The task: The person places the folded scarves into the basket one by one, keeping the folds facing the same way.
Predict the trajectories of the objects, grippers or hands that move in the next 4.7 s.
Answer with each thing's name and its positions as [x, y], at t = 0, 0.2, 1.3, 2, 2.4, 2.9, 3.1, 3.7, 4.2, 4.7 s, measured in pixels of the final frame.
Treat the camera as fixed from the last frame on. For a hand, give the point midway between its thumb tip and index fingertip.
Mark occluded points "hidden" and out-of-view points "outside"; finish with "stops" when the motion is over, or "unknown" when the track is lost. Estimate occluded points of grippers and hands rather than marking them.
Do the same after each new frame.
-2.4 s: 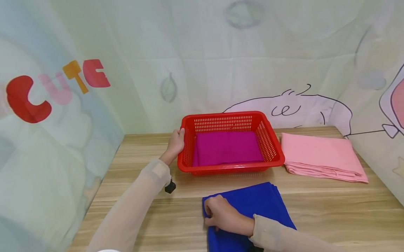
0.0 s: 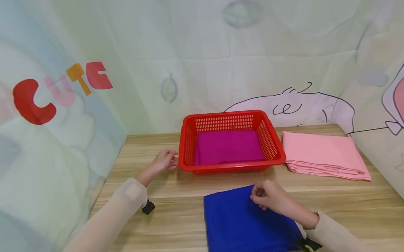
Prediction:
left hand: [170, 153] [170, 156] [181, 182] [194, 200] [198, 206] [201, 210] stops
right hand: [243, 197] [247, 196] [271, 193] [271, 198] [274, 199] [272, 200] [269, 203] stops

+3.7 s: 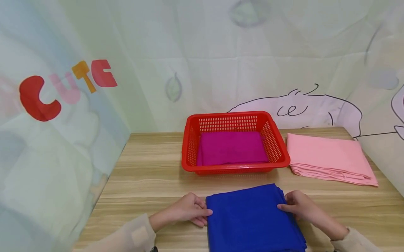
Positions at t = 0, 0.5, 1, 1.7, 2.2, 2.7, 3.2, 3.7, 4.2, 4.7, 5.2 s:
folded blue scarf: [253, 220] [253, 220] [253, 220] [253, 220] [253, 220] [254, 220] [253, 218] [252, 215] [249, 210] [248, 205] [246, 199]
left hand: [203, 213] [203, 213] [202, 213] [207, 216] [207, 215] [207, 215] [207, 213] [206, 209] [201, 204] [199, 197] [197, 188]
right hand: [271, 207] [272, 206] [272, 206] [271, 207] [272, 206] [274, 207] [276, 206] [276, 202] [275, 197] [272, 187] [272, 182]

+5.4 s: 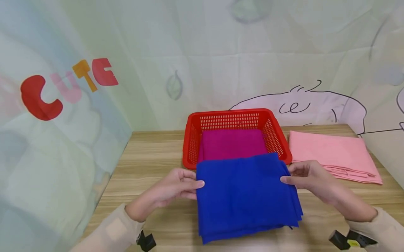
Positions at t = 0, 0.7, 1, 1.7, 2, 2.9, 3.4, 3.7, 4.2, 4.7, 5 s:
folded blue scarf: [247, 195] [244, 184] [244, 179] [242, 168] [241, 165] [241, 152] [240, 147] [239, 144] [238, 140] [238, 135] [237, 133]
left hand: [197, 183] [194, 173] [193, 168] [192, 157] [192, 153] [195, 141] [195, 135] [195, 132] [195, 128] [196, 124] [196, 122]
right hand: [273, 177] [270, 166] [270, 162] [267, 151] [266, 147] [264, 137] [262, 133] [261, 131] [260, 127] [258, 122] [257, 121]

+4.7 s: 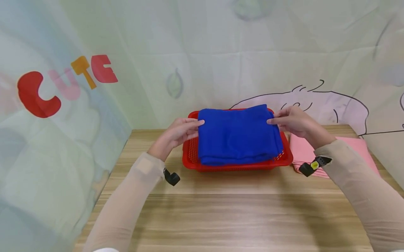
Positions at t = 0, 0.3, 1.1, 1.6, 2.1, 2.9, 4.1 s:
left hand: [196, 123] [196, 121] [198, 121] [199, 122] [201, 123] [204, 128] [203, 130]
right hand: [260, 122] [258, 120] [255, 121] [255, 123] [253, 124] [252, 127] [251, 129]

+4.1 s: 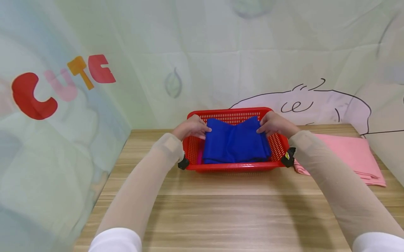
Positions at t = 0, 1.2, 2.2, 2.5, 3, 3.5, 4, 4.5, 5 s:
left hand: [202, 130] [200, 132] [199, 129] [198, 129] [199, 128] [203, 129] [212, 132] [224, 136] [234, 140]
right hand: [251, 129] [250, 132] [248, 131] [248, 130] [251, 128] [262, 126] [276, 129] [292, 134] [300, 140]

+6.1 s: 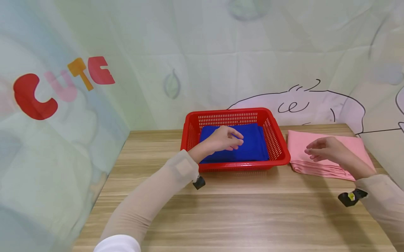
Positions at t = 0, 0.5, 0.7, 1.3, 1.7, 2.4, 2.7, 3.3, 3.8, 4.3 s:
left hand: [235, 140] [228, 138] [223, 136] [208, 134] [201, 131] [183, 123] [178, 123] [173, 126] stops
right hand: [296, 150] [295, 152] [294, 153] [292, 155] [291, 156] [291, 162] [291, 167] stops

